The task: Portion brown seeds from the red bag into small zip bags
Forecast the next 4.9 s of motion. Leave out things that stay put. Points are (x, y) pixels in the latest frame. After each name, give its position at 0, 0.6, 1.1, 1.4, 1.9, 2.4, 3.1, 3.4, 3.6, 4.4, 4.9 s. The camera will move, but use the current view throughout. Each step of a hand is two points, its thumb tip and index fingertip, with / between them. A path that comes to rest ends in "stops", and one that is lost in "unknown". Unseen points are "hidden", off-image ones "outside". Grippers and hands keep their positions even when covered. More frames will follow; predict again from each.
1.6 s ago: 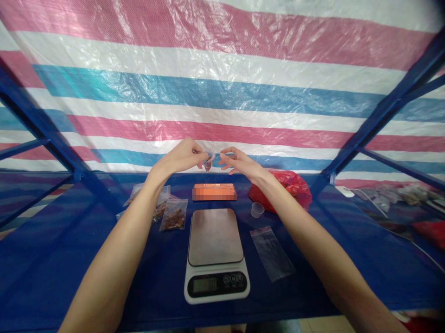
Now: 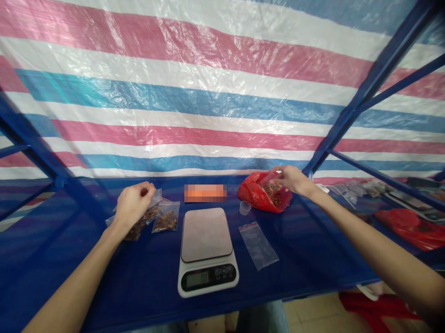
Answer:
small clear zip bag: (273, 180) (270, 183) (273, 181) (273, 177) (260, 241) (262, 248) stops
small clear zip bag: (166, 217) (166, 217) (166, 217) (166, 217) (166, 217) (166, 217) (185, 182) (200, 171) (206, 172) (209, 175) (204, 176)
left hand: (153, 186)/(148, 198) (151, 187)/(148, 199) (151, 188)/(148, 199) (151, 187)/(147, 199) (153, 187)/(149, 199) (159, 187)/(160, 193) (153, 179)/(156, 185) (207, 155)/(199, 170) (214, 158)/(205, 171) (210, 176)/(215, 178) (203, 173)/(202, 180)
right hand: (271, 182)/(268, 177) (269, 178)/(268, 182) (274, 174)/(271, 179) (283, 174)/(273, 172) (258, 273)/(249, 242) (177, 210)/(172, 209) (184, 181)/(186, 186) (199, 161)/(206, 166) (202, 161)/(210, 165) (201, 167)/(211, 173) (204, 170)/(209, 175)

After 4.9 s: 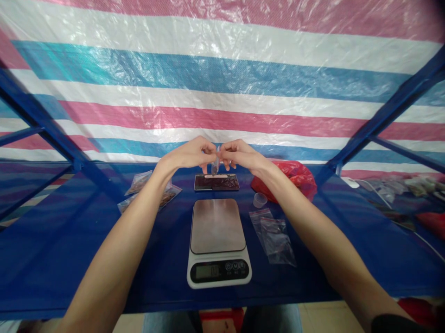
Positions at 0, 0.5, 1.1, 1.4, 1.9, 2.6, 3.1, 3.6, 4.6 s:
small clear zip bag: (216, 164) (219, 165) (221, 161) (220, 163) (220, 162) (216, 152) (215, 137) (287, 154) (304, 166)
left hand: (215, 161)/(214, 168) (217, 164)/(211, 169) (222, 159)/(222, 166) (214, 164)/(213, 171) (217, 161)/(208, 168) (212, 152)/(205, 158) (202, 135)/(194, 146) (177, 162)/(169, 176) (169, 177)/(163, 190)
right hand: (216, 156)/(222, 162) (222, 158)/(225, 166) (222, 152)/(223, 160) (221, 158)/(221, 166) (224, 157)/(233, 159) (219, 151)/(226, 147) (223, 137)/(223, 139) (294, 156)/(295, 156) (311, 159)/(314, 164)

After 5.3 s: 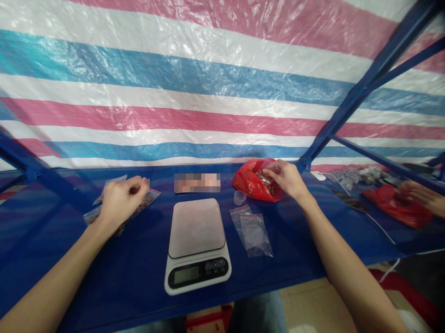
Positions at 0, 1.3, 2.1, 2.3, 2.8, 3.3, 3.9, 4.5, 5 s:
small clear zip bag: (268, 173) (270, 170) (252, 233) stops
small clear zip bag: (148, 198) (148, 198) (148, 198) (148, 198) (137, 201) (137, 202) (178, 159) (194, 158) (198, 159)
left hand: (145, 181)/(138, 195) (146, 181)/(138, 196) (146, 180)/(138, 195) (146, 180)/(137, 195) (120, 173)/(121, 184) (91, 168)/(107, 172) (138, 159)/(137, 180) (201, 154)/(192, 167) (202, 156)/(200, 165)
right hand: (264, 167)/(266, 171) (273, 159)/(273, 164) (253, 271)/(245, 232) (251, 246)/(239, 227) (153, 198)/(151, 195) (119, 204)/(132, 198) (172, 153)/(176, 148) (189, 151)/(195, 153) (186, 149)/(194, 156)

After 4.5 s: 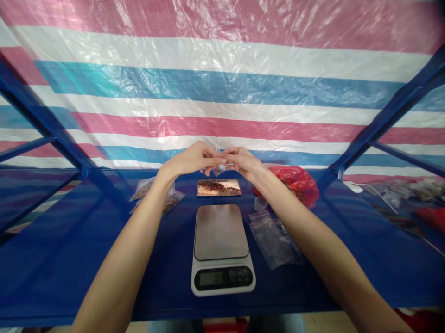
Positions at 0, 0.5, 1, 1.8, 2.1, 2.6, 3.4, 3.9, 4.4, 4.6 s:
small clear zip bag: (220, 165) (223, 165) (223, 167) (218, 167) (220, 170) (224, 159) (225, 168) (304, 164) (299, 180) (299, 182)
left hand: (227, 162)/(218, 174) (228, 163)/(225, 172) (228, 167)/(225, 174) (216, 165)/(216, 174) (221, 168)/(218, 177) (220, 160)/(213, 167) (217, 156)/(205, 177) (171, 170)/(169, 193) (176, 180)/(171, 199) (177, 181)/(172, 199)
right hand: (215, 158)/(220, 160) (213, 157)/(219, 163) (211, 156)/(221, 165) (217, 160)/(220, 165) (225, 164)/(226, 169) (231, 159)/(230, 153) (236, 169)/(233, 170) (311, 166)/(315, 165) (306, 175)/(313, 171) (301, 176)/(304, 173)

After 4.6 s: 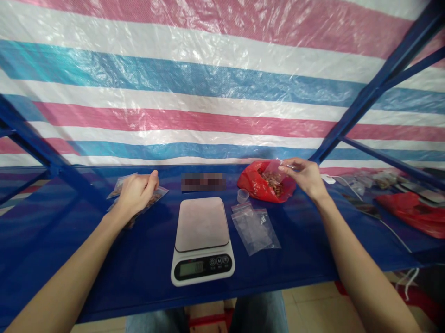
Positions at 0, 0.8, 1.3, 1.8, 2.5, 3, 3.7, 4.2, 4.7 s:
small clear zip bag: (277, 173) (276, 171) (259, 223) (250, 224) stops
small clear zip bag: (157, 195) (157, 195) (157, 195) (156, 192) (147, 175) (199, 160) stops
left hand: (158, 175)/(154, 194) (158, 174)/(152, 194) (154, 174)/(146, 194) (166, 198)/(165, 187) (150, 174)/(152, 159) (204, 154)/(202, 125) (210, 157)/(205, 167) (207, 162)/(210, 167) (203, 158)/(199, 169)
right hand: (278, 167)/(282, 165) (277, 162)/(279, 167) (283, 222)/(258, 216) (271, 196)/(256, 205) (248, 178)/(238, 183) (206, 152)/(208, 154) (200, 148)/(210, 157) (197, 150)/(207, 159) (198, 151)/(205, 157)

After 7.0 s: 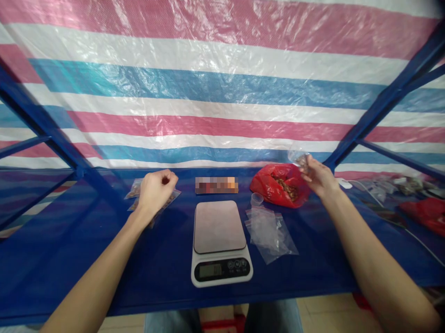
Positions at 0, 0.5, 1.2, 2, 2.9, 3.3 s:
small clear zip bag: (298, 160) (300, 166) (287, 174) (287, 174) (293, 174) (290, 172)
left hand: (173, 177)/(170, 187) (177, 182)/(176, 189) (177, 181)/(176, 189) (178, 182)/(176, 189) (183, 184)/(180, 191) (183, 184)/(180, 192)
right hand: (305, 156)/(306, 161) (310, 154)/(309, 159) (285, 167)/(286, 170) (289, 163)/(293, 168) (296, 161)/(300, 168) (297, 161)/(298, 162)

